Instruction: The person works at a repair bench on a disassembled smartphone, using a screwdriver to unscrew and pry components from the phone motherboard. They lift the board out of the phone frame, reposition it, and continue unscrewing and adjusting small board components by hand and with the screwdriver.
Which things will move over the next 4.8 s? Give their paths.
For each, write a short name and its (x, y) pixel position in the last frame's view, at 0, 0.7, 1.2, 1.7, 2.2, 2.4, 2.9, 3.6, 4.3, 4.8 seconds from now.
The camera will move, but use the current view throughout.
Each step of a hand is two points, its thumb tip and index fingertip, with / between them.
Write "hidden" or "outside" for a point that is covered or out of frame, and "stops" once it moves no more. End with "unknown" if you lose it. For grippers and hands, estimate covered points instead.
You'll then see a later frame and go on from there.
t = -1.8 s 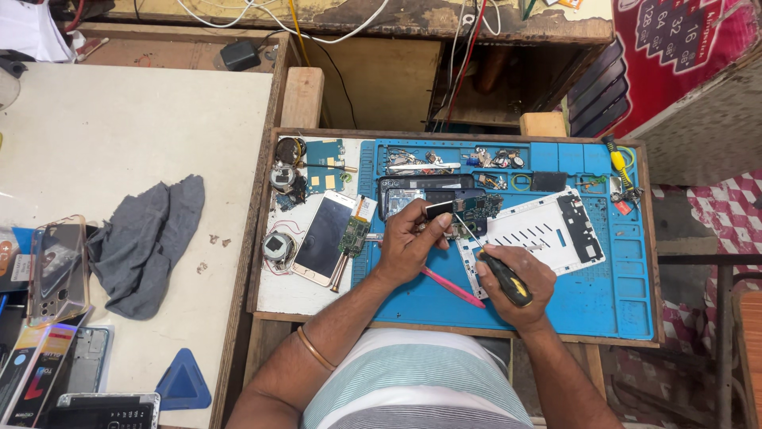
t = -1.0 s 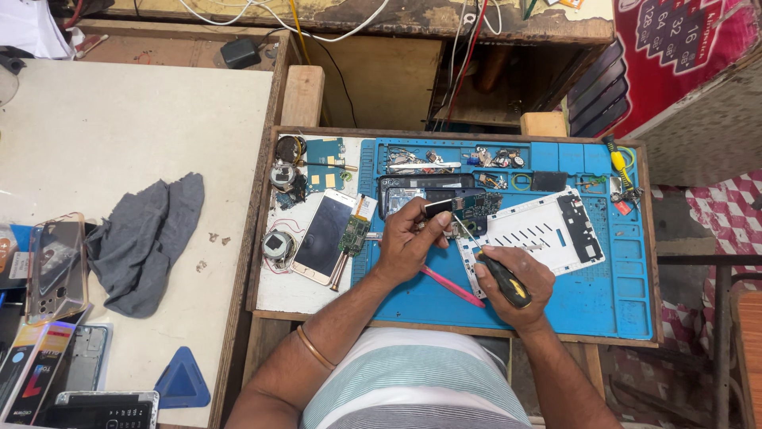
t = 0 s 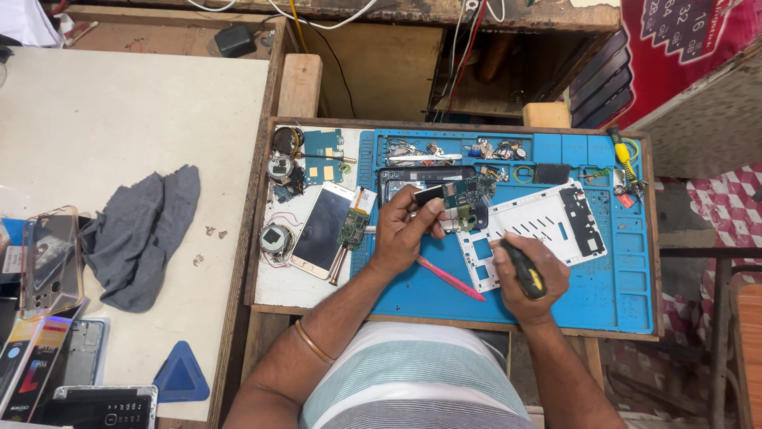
black and yellow screwdriver: (513, 255) (534, 233) (523, 233) (526, 231) (524, 236) (524, 236) (523, 234) (519, 231) (525, 224) (528, 224)
narrow green circuit board with small screen: (457, 192) (466, 215) (474, 231) (477, 226) stops
left hand: (435, 205)/(439, 208) (445, 218)/(446, 223) (452, 226)/(454, 231) (451, 220)/(456, 224) (452, 219)/(456, 218) (453, 220)/(456, 216) (456, 226)/(462, 205) (456, 224)/(457, 192) (458, 227)/(460, 203) (461, 239)/(462, 203)
right hand: (498, 248)/(508, 235) (490, 254)/(530, 223) (481, 257)/(515, 224) (482, 255)/(518, 223) (479, 255)/(516, 225) (479, 254)/(515, 226) (479, 255)/(515, 226) (478, 253)/(511, 223) (487, 248)/(520, 214) (492, 247)/(522, 213)

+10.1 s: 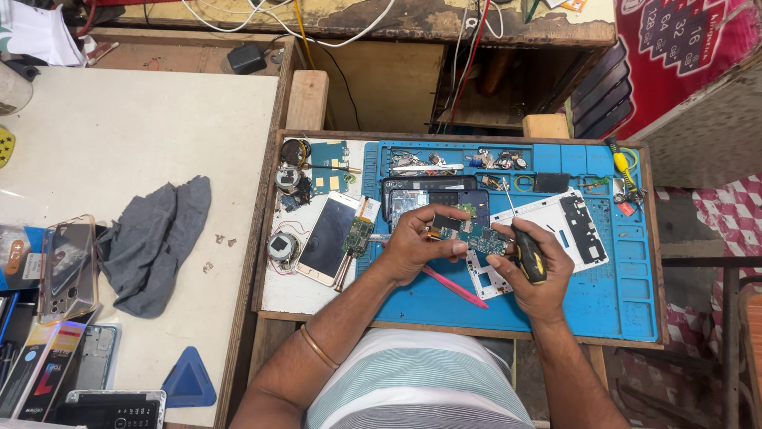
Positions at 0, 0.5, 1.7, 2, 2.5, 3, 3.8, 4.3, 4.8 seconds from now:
black and yellow screwdriver: (522, 235) (517, 235) (516, 236) (516, 236) (515, 238) (517, 235) (506, 257) (507, 264) (503, 263)
narrow green circuit board with small screen: (472, 235) (469, 233) (467, 234) (468, 234) (465, 231) (470, 227) (467, 212) stops
left hand: (462, 247)/(466, 219) (463, 249)/(466, 211) (461, 247)/(465, 217) (460, 248)/(465, 216) (458, 241)/(464, 211) (453, 226)/(458, 204) (450, 219)/(454, 198) stops
right hand: (492, 259)/(515, 223) (488, 260)/(511, 223) (486, 262)/(510, 224) (487, 262)/(511, 225) (483, 262)/(508, 225) (487, 253)/(513, 216) (491, 259)/(501, 238) (494, 261)/(503, 243) (491, 262)/(499, 245)

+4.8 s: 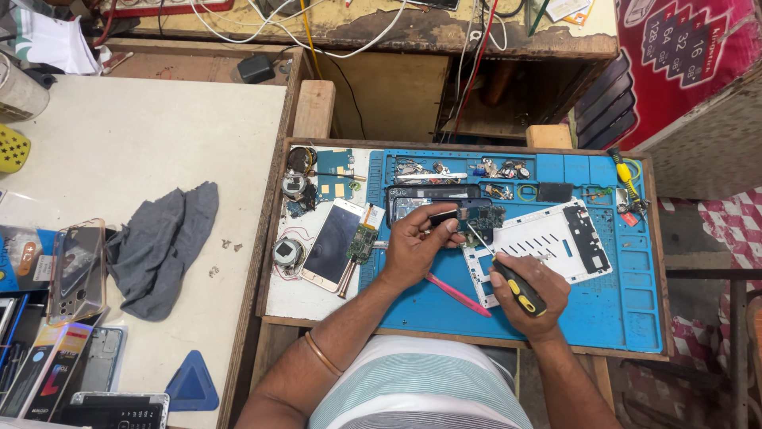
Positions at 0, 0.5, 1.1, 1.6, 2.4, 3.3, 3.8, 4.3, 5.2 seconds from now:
black and yellow screwdriver: (506, 272) (517, 265) (546, 253) (523, 257) (516, 257) (520, 257) stops
narrow green circuit board with small screen: (469, 218) (468, 218) (465, 218) (479, 244) (472, 240) (474, 241) stops
left hand: (451, 225)/(456, 207) (450, 223)/(455, 206) (449, 224)/(453, 207) (463, 242)/(468, 222) (458, 233)/(462, 211) (461, 239)/(464, 215) (468, 252)/(472, 234) (468, 263)/(474, 230) (468, 263)/(472, 230)
right hand: (494, 270)/(502, 254) (509, 262)/(516, 245) (529, 255)/(543, 236) (496, 265)/(518, 242) (486, 273)/(512, 243) (490, 272)/(517, 244) (499, 267)/(522, 240) stops

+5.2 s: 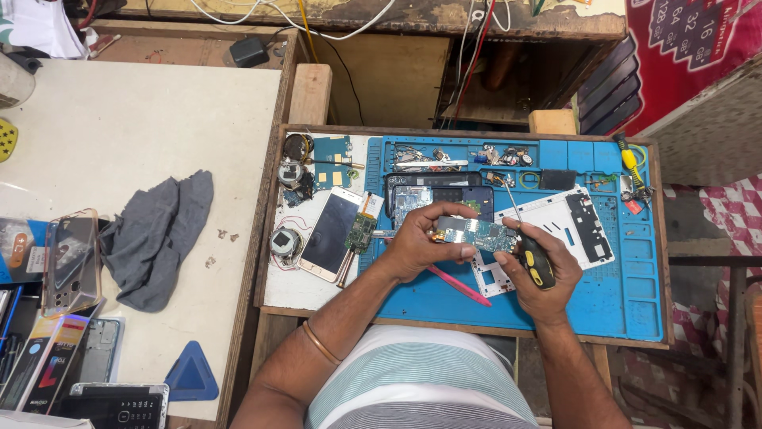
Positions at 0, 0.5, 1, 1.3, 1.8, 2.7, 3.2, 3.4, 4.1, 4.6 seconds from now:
black and yellow screwdriver: (526, 241) (515, 258) (516, 260) (536, 259) (515, 239) (502, 253) (497, 262) (505, 263) (538, 247) (535, 246)
narrow green circuit board with small screen: (477, 232) (461, 205) (465, 211) (463, 212) (418, 194) (463, 256) stops
wide blue motherboard: (412, 198) (412, 198) (412, 198) (412, 198) (412, 198) (412, 217) (409, 208) (411, 195) (478, 225) (477, 219)
left hand: (468, 251)/(473, 218) (463, 228)/(457, 193) (466, 233)/(464, 199) (462, 228)/(456, 194) (402, 208)/(398, 184) (407, 256)/(413, 192) (406, 243)/(409, 177) (420, 235)/(396, 165) (468, 261)/(451, 186) (466, 257)/(456, 193)
right hand: (499, 255)/(524, 227) (501, 259)/(509, 236) (502, 255)/(507, 238) (520, 248)/(524, 233) (493, 242)/(507, 222) (479, 251)/(490, 232) (472, 256)/(484, 237) (475, 263)/(494, 239) (513, 244)/(529, 227) (515, 246)/(530, 229)

